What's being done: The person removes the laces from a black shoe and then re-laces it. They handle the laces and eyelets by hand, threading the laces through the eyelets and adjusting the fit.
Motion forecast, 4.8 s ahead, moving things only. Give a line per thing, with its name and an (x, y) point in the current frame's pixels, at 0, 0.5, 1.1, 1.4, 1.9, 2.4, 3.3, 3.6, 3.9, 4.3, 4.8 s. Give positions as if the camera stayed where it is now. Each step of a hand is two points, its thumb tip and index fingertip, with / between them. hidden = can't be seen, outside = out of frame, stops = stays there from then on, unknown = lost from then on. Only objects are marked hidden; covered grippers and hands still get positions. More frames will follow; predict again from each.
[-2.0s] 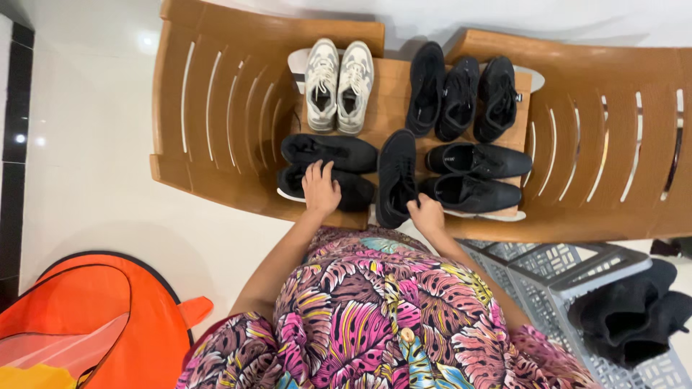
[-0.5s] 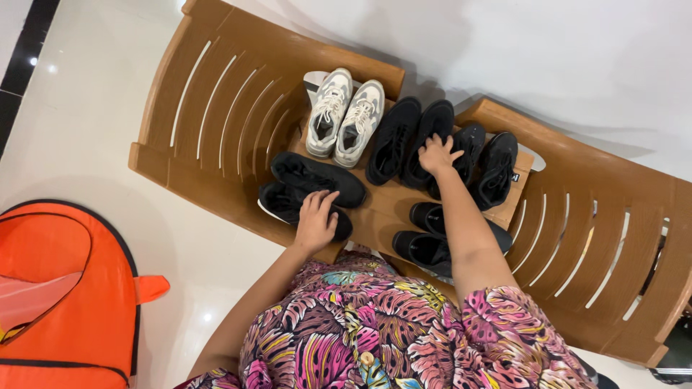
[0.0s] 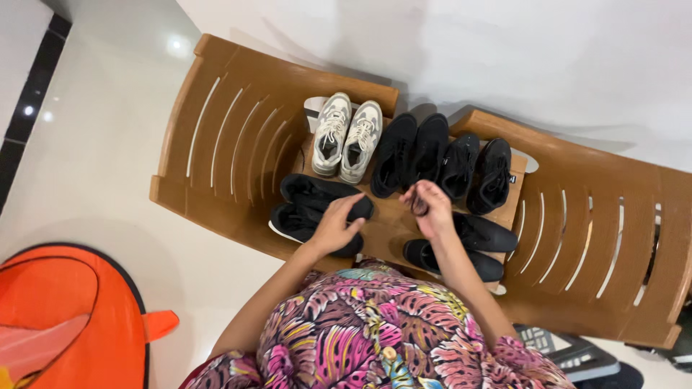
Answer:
black shoelace: (417, 203) (364, 215) (357, 248) (344, 252) (311, 265) (293, 218) (274, 230) (314, 233) (352, 249) (399, 276) (430, 291)
left hand: (361, 221)/(361, 193) (341, 210)/(351, 217) (301, 201)/(306, 213) (315, 233)/(336, 230) (301, 272)/(314, 258) (259, 221)/(259, 227) (283, 232)/(287, 233) (277, 229)/(280, 227) (288, 226)/(289, 229) (317, 229)/(322, 239) (395, 273)/(414, 254)
right hand: (423, 187)/(418, 185) (400, 222)/(402, 214) (401, 264)/(400, 258) (381, 276)/(389, 263) (339, 264)/(335, 260) (357, 225)/(352, 224) (280, 239)/(288, 211) (349, 248)/(347, 239) (422, 275)/(418, 271) (483, 324)/(479, 322) (490, 317)/(477, 312)

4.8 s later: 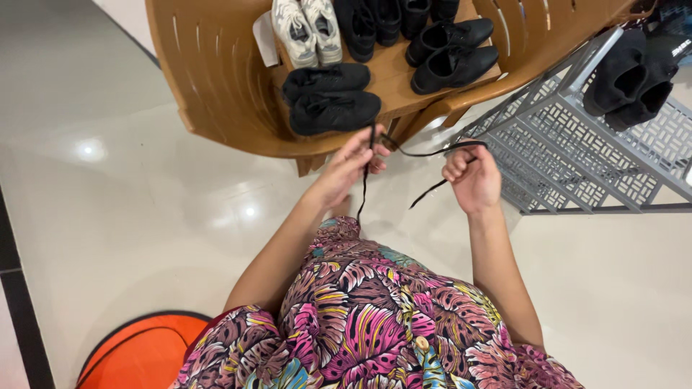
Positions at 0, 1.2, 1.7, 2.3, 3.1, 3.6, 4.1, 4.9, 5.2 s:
black sneaker with open eyelets: (386, 19) (386, 19) (386, 19) (383, 1) (399, 78) (391, 106) (397, 105) (421, 94) (424, 91)
black shoelace: (413, 153) (398, 44) (397, 28) (341, 64) (369, 83) (358, 104) (361, 104) (373, 69) (387, 75)
left hand: (370, 151)/(380, 127) (319, 2)/(334, 9) outside (355, 38)/(336, 18) (357, 60)/(344, 34) (347, 88)/(340, 59) (343, 84)/(338, 53) (375, 85)/(368, 61) (435, 99)/(426, 88)
right hand: (480, 146)/(466, 148) (472, 90)/(470, 96) (429, 58)/(434, 52) (395, 41)/(393, 35) (412, 122)/(411, 114) (401, 149)/(398, 143) (405, 146)/(410, 134) (481, 78)/(476, 84) (509, 35)/(510, 29)

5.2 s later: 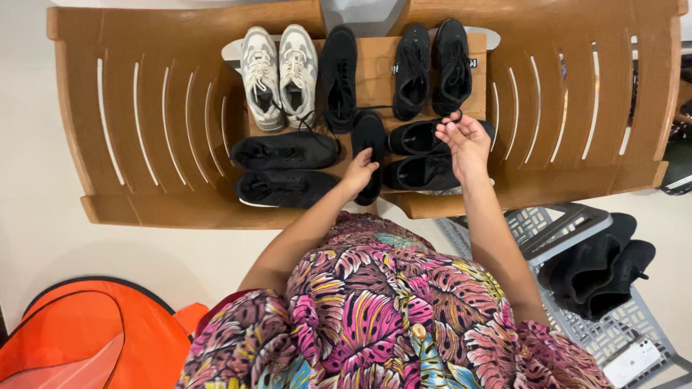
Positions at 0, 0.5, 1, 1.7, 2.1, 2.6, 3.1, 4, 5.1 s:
black sneaker with open eyelets: (368, 153) (372, 156) (376, 151) (348, 141) (349, 138) (341, 140) (353, 133) (359, 127) (366, 146)
black shoelace: (330, 135) (337, 137) (412, 142) (367, 115) (370, 135) (355, 110) (370, 135) (357, 135) (334, 111)
left hand: (378, 161)/(373, 145) (388, 157)/(383, 145) (387, 174)/(388, 153) (361, 169)/(355, 141) (360, 176)/(355, 145) (356, 178)/(346, 137) (359, 181)/(359, 136) (350, 138)/(345, 131) (355, 196)/(353, 197)
right hand: (451, 125)/(453, 119) (431, 163)/(432, 157) (402, 147)/(404, 142) (365, 138)/(366, 135) (361, 141)/(365, 138) (357, 167)/(344, 135) (370, 158)/(362, 128) (359, 161)/(349, 137) (379, 149)/(378, 129)

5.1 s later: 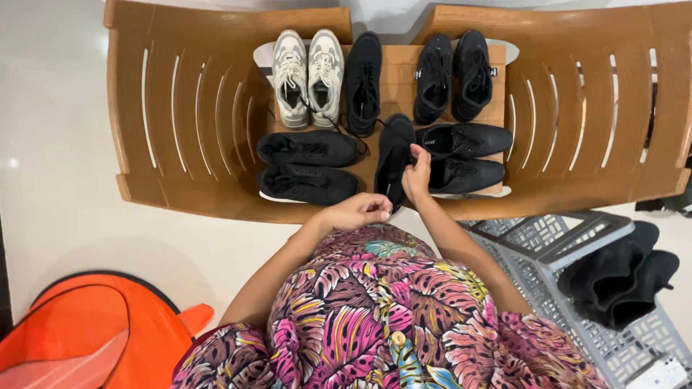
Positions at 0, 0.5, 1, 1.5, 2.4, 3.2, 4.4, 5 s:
black sneaker with open eyelets: (394, 160) (397, 150) (394, 156) (390, 171) (390, 171) (390, 171) (412, 179) (407, 184)
black shoelace: (371, 128) (410, 169) (363, 146) (333, 153) (360, 153) (400, 123) (407, 124) (398, 126)
left hand: (388, 217)/(386, 218) (410, 198)/(407, 200) (394, 187)/(392, 188) (299, 120)/(294, 126) (371, 157)/(371, 161) (379, 163)/(378, 147) (402, 185)/(399, 166) (395, 179)/(389, 181)
right hand: (412, 167)/(412, 147) (414, 155)/(411, 136) (396, 181)/(389, 162) (417, 166)/(413, 160) (411, 166)/(412, 150) (403, 141)/(401, 135) (405, 146)/(402, 143) (401, 154)/(399, 151)

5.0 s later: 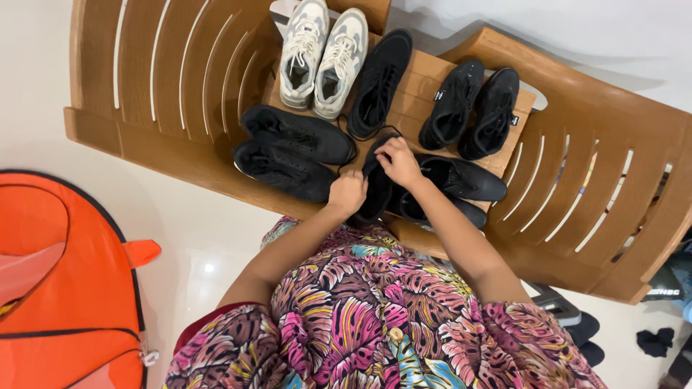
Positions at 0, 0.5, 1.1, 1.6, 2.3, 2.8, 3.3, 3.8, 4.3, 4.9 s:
black sneaker with open eyelets: (375, 182) (348, 146) (311, 129) (313, 113) (319, 120) (311, 110) (307, 93) (312, 75) (339, 119) (371, 145)
black shoelace: (384, 129) (331, 139) (299, 133) (313, 127) (329, 150) (322, 138) (298, 149) (302, 152) hidden hidden
left hand: (366, 180)/(359, 180) (322, 159)/(315, 159) (279, 134)/(272, 140) (265, 123)/(263, 127) (266, 131)/(265, 134) (266, 121)/(262, 127) (266, 98)/(261, 105) (275, 83)/(268, 88) (291, 148)/(285, 146) (299, 135)/(305, 147)
right hand: (379, 158)/(378, 154) (332, 147)/(339, 141) (289, 175)/(293, 176) (330, 173)/(333, 173) (332, 154)/(328, 153) (313, 160)/(314, 152) (309, 175)/(309, 188) (343, 205)/(347, 216) (314, 159)/(333, 164) (364, 171)/(355, 155)

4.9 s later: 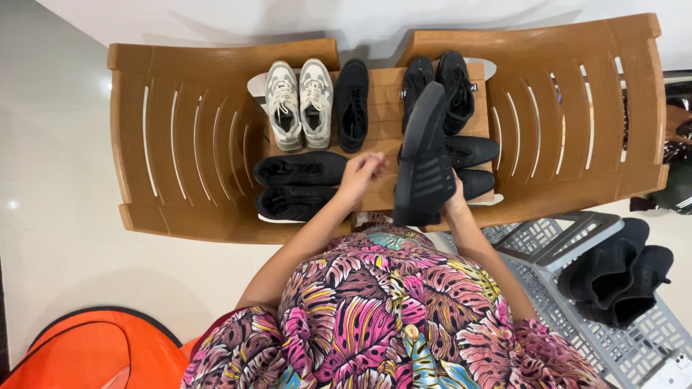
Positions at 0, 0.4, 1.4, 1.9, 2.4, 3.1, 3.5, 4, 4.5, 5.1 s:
black sneaker with open eyelets: (424, 157) (409, 181) (409, 157) (409, 147) (382, 152) (383, 165) (390, 154) (381, 142) (380, 138) (392, 124)
black shoelace: hidden hidden (381, 151) (379, 147) (413, 166) (426, 169) (435, 171) hidden hidden hidden
left hand: (379, 153)/(385, 163) (382, 167)/(387, 177) (385, 172)/(392, 157) (384, 184)/(371, 170) (375, 171)/(366, 179) (378, 177)/(370, 183) (381, 179)/(372, 186) (386, 181)/(376, 186) (379, 176)/(370, 183) (377, 164)/(369, 160)
right hand: (440, 168)/(426, 158) (431, 192)/(421, 173) (433, 174)/(438, 173) (426, 172)/(430, 170) (439, 163)/(444, 180) (439, 213)/(459, 217) (441, 169)/(433, 184) (391, 166)/(398, 164) (388, 172)/(395, 172) (426, 172)/(421, 178)

